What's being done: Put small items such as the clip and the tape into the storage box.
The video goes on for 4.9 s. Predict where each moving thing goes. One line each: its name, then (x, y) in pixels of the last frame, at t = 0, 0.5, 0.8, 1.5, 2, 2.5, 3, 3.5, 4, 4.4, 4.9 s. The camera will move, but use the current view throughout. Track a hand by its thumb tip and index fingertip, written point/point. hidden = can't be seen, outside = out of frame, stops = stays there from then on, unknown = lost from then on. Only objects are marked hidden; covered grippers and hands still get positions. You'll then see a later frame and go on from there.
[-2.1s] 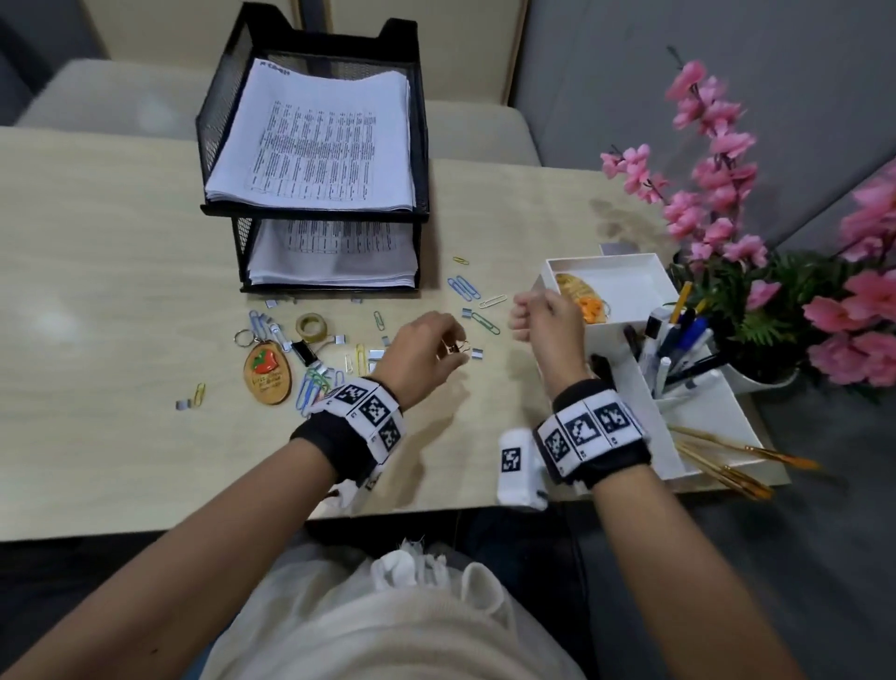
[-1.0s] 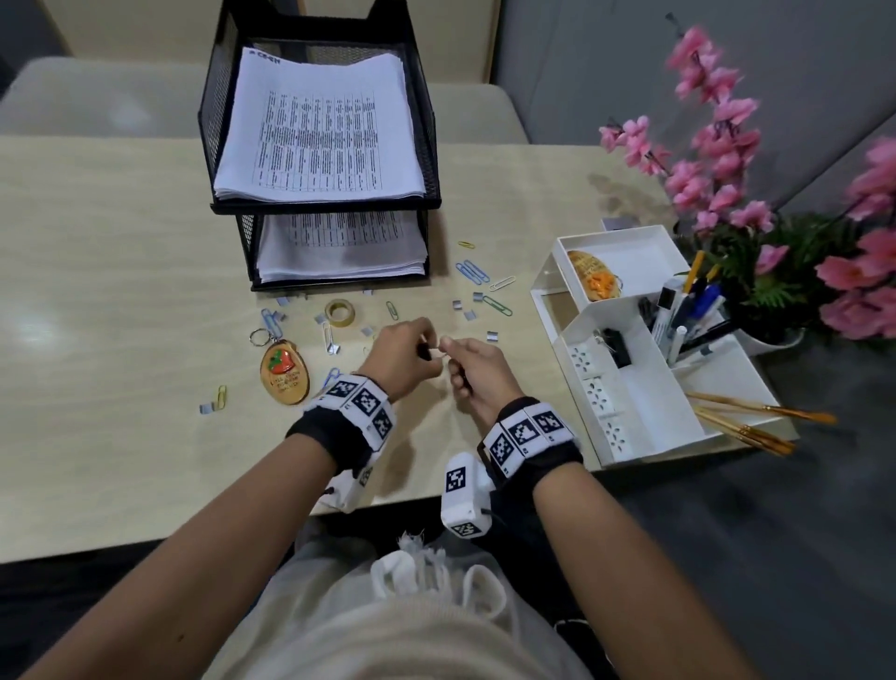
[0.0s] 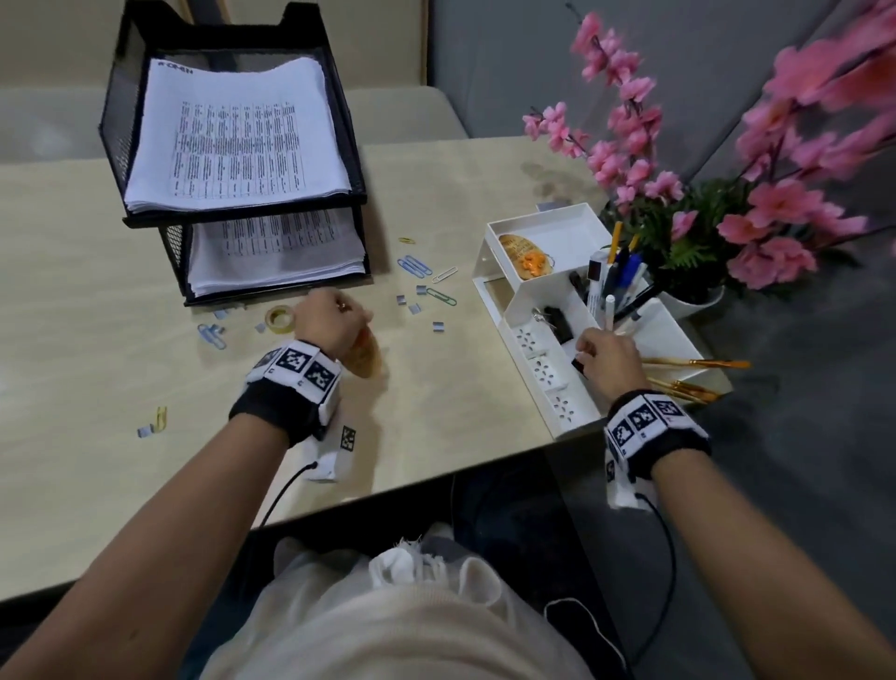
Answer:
oval wooden keychain with red fruit: (361, 353) (537, 294) (617, 259) (566, 240) (570, 243) stops
black binder clip: (558, 353) (582, 369) stops
black binder clip: (578, 365) (600, 392) stops
bunch of colored paper clips: (301, 391) (301, 391) (301, 391) (301, 391) (301, 391) (324, 369) (345, 348) (365, 328) (326, 338) (353, 328) (272, 354)
left hand: (366, 309)/(364, 312) (510, 265)/(514, 263) (557, 236)/(561, 230) (526, 258)/(533, 251) (475, 244)/(472, 228) (305, 296)/(330, 299) (323, 293)/(345, 297) (340, 297)/(367, 299) (316, 304)/(319, 309) (330, 298)/(355, 296) (256, 320)/(265, 319)
right hand: (590, 352)/(580, 349) (605, 364)/(593, 356) (596, 262)/(602, 249) (582, 222)/(571, 211) (550, 191)/(533, 188) (445, 306)/(450, 296) (453, 274)/(453, 273) (392, 262)/(385, 263) (413, 269)/(420, 272) (372, 258)/(366, 257) (410, 256)/(413, 255)

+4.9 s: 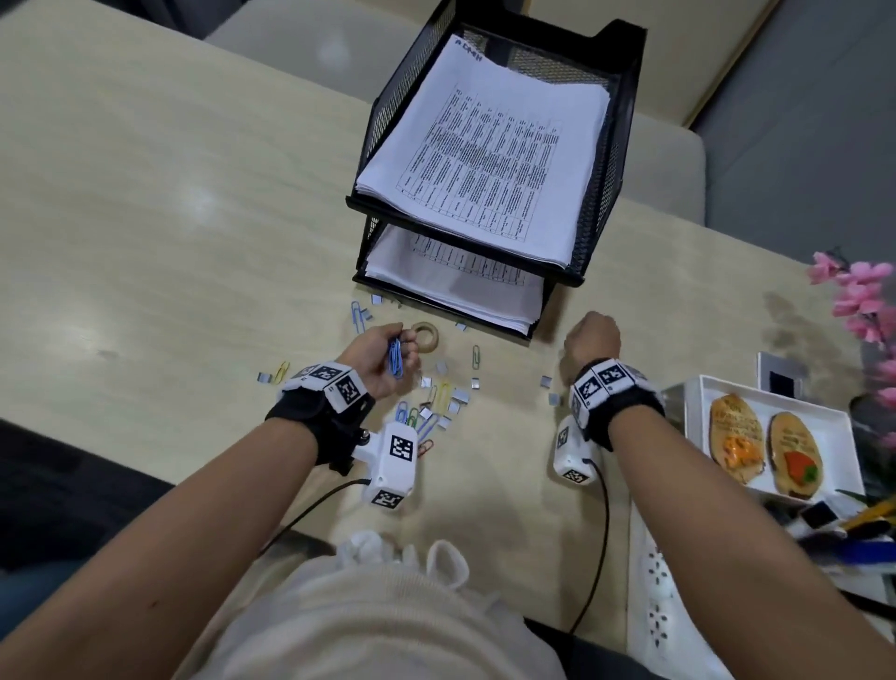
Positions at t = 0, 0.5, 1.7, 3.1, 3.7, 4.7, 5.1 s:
bunch of colored paper clips: (396, 356) (406, 382) (350, 397) (303, 356) (296, 345) (241, 354) (226, 354)
left hand: (401, 326)/(409, 336) (410, 350)/(420, 361) (368, 368)/(370, 379) (321, 325)/(315, 336) (296, 309)/(307, 325) (251, 325)/(243, 334) (239, 325)/(228, 334)
right hand: (581, 338)/(584, 335) (483, 348)/(471, 358) (475, 410)/(469, 402) (422, 368)/(426, 358) (321, 314)/(313, 319) (338, 341)/(354, 333) (289, 366)/(297, 367)

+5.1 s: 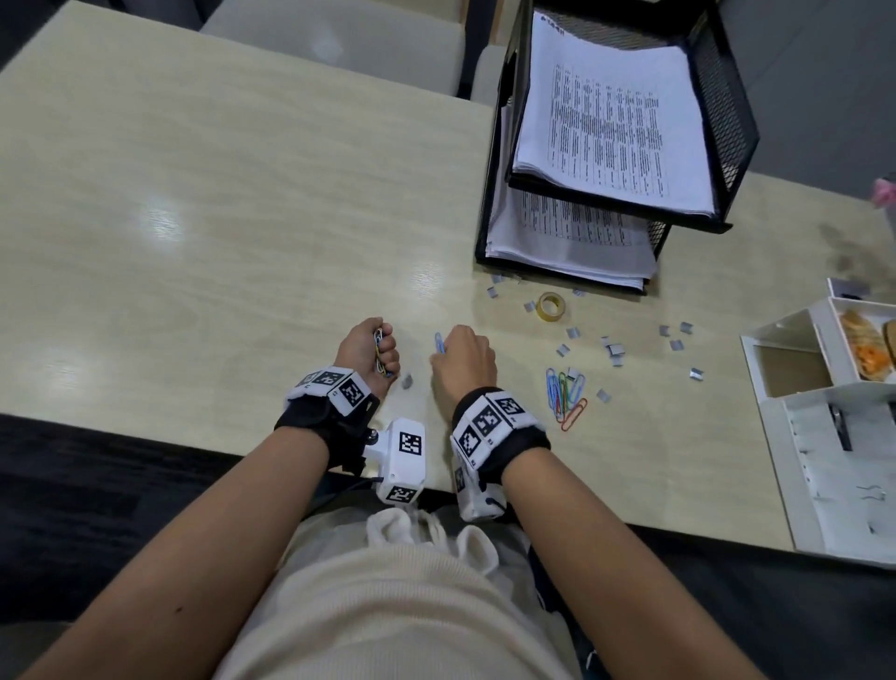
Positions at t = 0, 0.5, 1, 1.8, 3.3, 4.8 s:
bunch of colored paper clips: (379, 351) (433, 360) (456, 365) (481, 385) (472, 374) (481, 379)
large red paper clip: (574, 414) hidden hidden (572, 407) (521, 455) (521, 455)
left hand: (381, 322)/(385, 330) (434, 333)/(440, 341) (462, 331)/(466, 350) (482, 349)/(497, 369) (473, 346)/(485, 359) (480, 348)/(504, 358)
right hand: (446, 351)/(449, 352) (529, 369)/(516, 362) (524, 375)/(530, 384) (587, 421)/(586, 412) (564, 398)/(557, 399) (552, 383)/(543, 383)

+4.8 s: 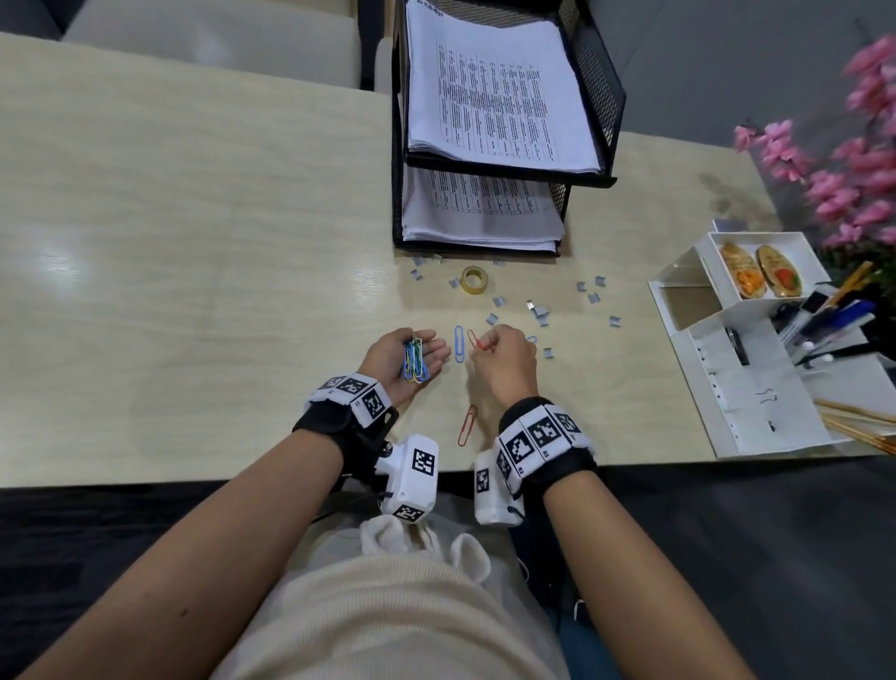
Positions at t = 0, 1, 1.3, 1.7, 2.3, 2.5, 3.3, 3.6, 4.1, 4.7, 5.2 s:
bunch of colored paper clips: (416, 359) (401, 371) (397, 364) (403, 359) (660, 382) (707, 403) (738, 427) stops
large red paper clip: (466, 425) (470, 433) (464, 355) (457, 346) (751, 406) (754, 419) (761, 438) stops
bunch of silver staple pieces: (539, 311) (539, 311) (539, 311) (539, 311) (539, 311) (539, 311) (539, 311) (539, 311) (539, 311) (532, 302) (504, 313)
left hand: (411, 331)/(434, 335) (410, 335)/(411, 349) (406, 328)/(407, 349) (404, 336)/(408, 356) (667, 356)/(681, 377) (707, 371)/(730, 389) (751, 377)/(736, 381) (598, 326)/(621, 329) (508, 332)/(502, 321) (494, 297)/(505, 302) (495, 289)/(520, 296)
right hand: (484, 351)/(475, 353) (481, 421)/(466, 414) (471, 363)/(469, 362) (472, 353)/(472, 345) (774, 420)/(759, 412) (778, 427)/(761, 422) (798, 420)/(772, 408) (670, 359)/(650, 357) (556, 347)/(542, 349) (550, 304)/(535, 304) (520, 284)/(514, 283)

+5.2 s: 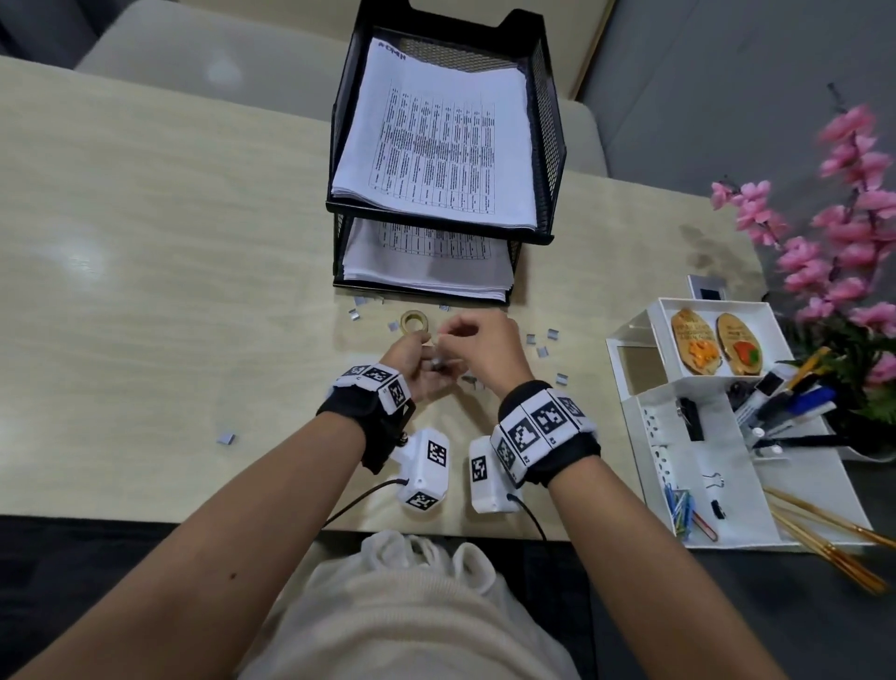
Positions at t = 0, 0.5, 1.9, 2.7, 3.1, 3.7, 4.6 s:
bunch of silver staple pieces: (435, 363) (398, 355) (375, 377) (348, 372) (436, 372) (467, 369) (438, 374)
left hand: (429, 336)/(448, 348) (403, 340)/(412, 337) (368, 350)/(395, 361) (358, 353)/(373, 359) (439, 348)/(450, 359) (462, 347)/(484, 358) (445, 353)/(447, 361)
right hand: (444, 337)/(439, 335) (489, 381)/(469, 376) (402, 349)/(392, 344) (439, 379)/(424, 378) (480, 343)/(474, 333) (503, 361)/(498, 353) (542, 369)/(524, 364)

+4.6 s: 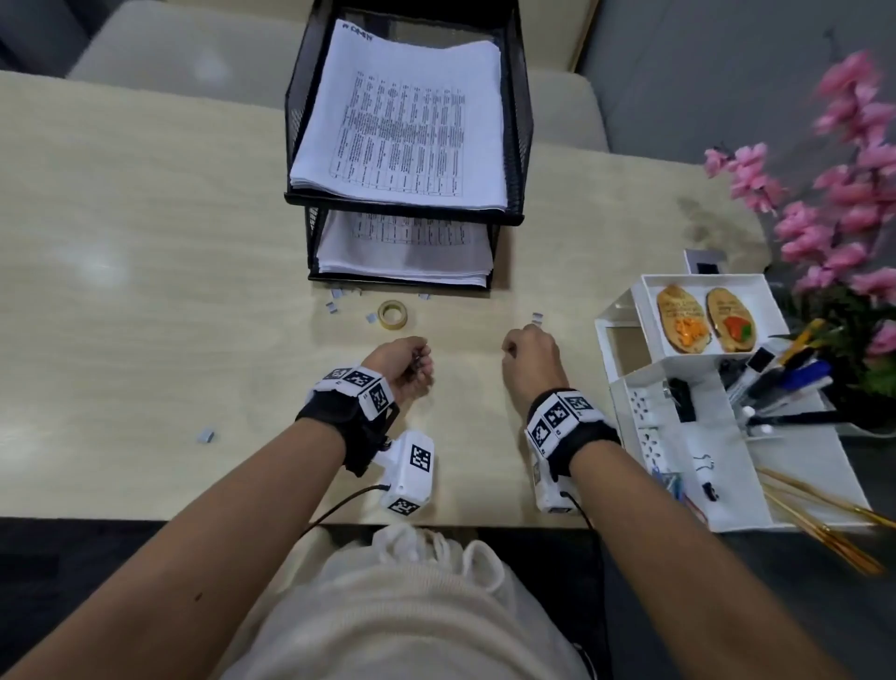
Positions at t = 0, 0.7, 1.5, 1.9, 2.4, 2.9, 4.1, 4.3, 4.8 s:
bunch of silver staple pieces: (414, 365) (667, 451) hidden hidden hidden (650, 445) stops
small bunch of silver staple pieces: (333, 301) (333, 301) (333, 301) (333, 301) (333, 301) (333, 301) (249, 348) (266, 356) (198, 366)
left hand: (424, 343)/(424, 351) (676, 414)/(693, 421) (441, 340)/(459, 339) (378, 344)/(401, 343) (334, 328)/(338, 334) (326, 323)/(346, 326) (241, 327)/(251, 328) (252, 326)/(267, 334) (196, 339)/(180, 349)
right hand: (525, 356)/(508, 351) (692, 452)/(678, 439) (545, 328)/(528, 316) (473, 335)/(458, 335) (444, 328)/(429, 293) (392, 312)/(383, 318) (310, 329)/(303, 330) (261, 322)/(263, 309) (350, 330)/(349, 331)

